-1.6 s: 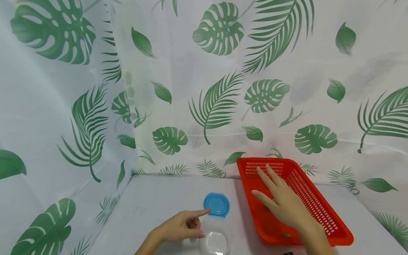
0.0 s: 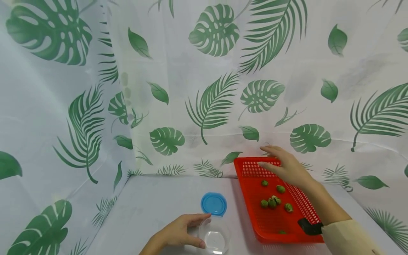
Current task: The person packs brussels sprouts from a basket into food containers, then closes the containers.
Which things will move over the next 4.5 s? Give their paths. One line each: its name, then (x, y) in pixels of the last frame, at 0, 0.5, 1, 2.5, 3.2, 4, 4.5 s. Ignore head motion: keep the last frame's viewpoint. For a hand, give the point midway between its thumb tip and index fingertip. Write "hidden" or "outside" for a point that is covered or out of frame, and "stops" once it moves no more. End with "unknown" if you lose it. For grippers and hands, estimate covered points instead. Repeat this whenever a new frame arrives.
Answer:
right hand: (266, 156) (264, 160) (267, 169) (278, 181) (280, 187) (282, 189) (282, 190)

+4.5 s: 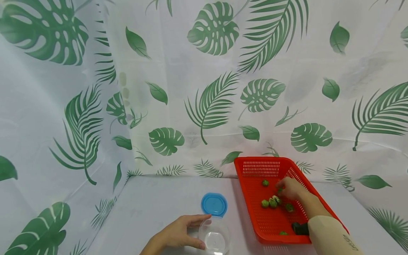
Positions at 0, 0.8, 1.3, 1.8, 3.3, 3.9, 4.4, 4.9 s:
green brussels sprout: (280, 190) (280, 190) (280, 190) (280, 189) (268, 166) (261, 164) (259, 168) (254, 177)
right hand: (283, 190) (283, 192) (283, 193) (283, 189) (271, 165) (264, 163) (263, 168) (257, 178)

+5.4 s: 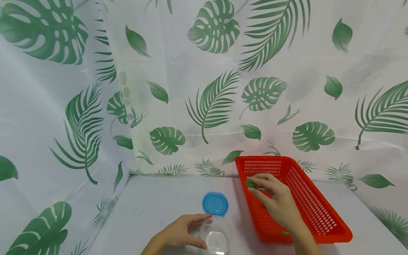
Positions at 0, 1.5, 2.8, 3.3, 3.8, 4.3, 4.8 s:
green brussels sprout: (251, 184) (223, 207) (213, 226) (211, 228) (210, 230) stops
right hand: (254, 184) (228, 208) (217, 226) (215, 227) (214, 230) (214, 233) (214, 234)

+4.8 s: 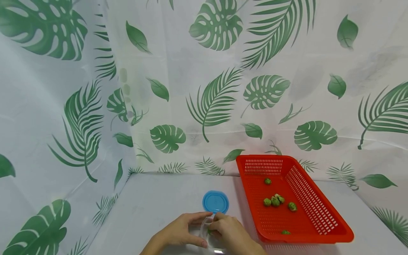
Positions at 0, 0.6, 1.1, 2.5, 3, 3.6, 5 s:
right hand: (215, 233) (216, 233) (215, 232) (229, 209) (237, 203) (249, 189) (267, 164)

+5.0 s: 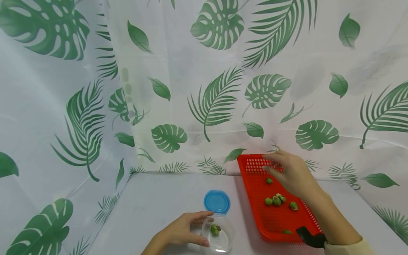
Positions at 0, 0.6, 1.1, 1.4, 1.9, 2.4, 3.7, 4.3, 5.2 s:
right hand: (268, 164) (272, 159) (272, 159) (272, 160) (271, 163) (272, 166) (273, 177) (273, 180) (274, 183)

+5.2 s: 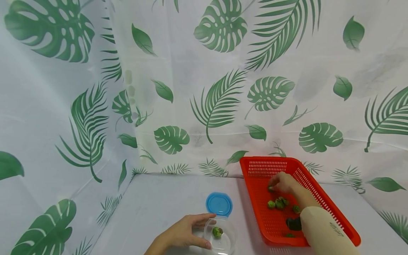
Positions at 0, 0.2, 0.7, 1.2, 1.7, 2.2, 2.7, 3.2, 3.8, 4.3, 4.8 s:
green brussels sprout: (271, 188) (270, 189) (270, 190) (270, 190) (267, 186) (264, 177) (260, 170) (258, 166) (256, 166) (256, 171) (249, 184)
right hand: (276, 186) (277, 186) (275, 188) (275, 189) (271, 184) (268, 177) (264, 169) (262, 165) (261, 168) (261, 172) (255, 186)

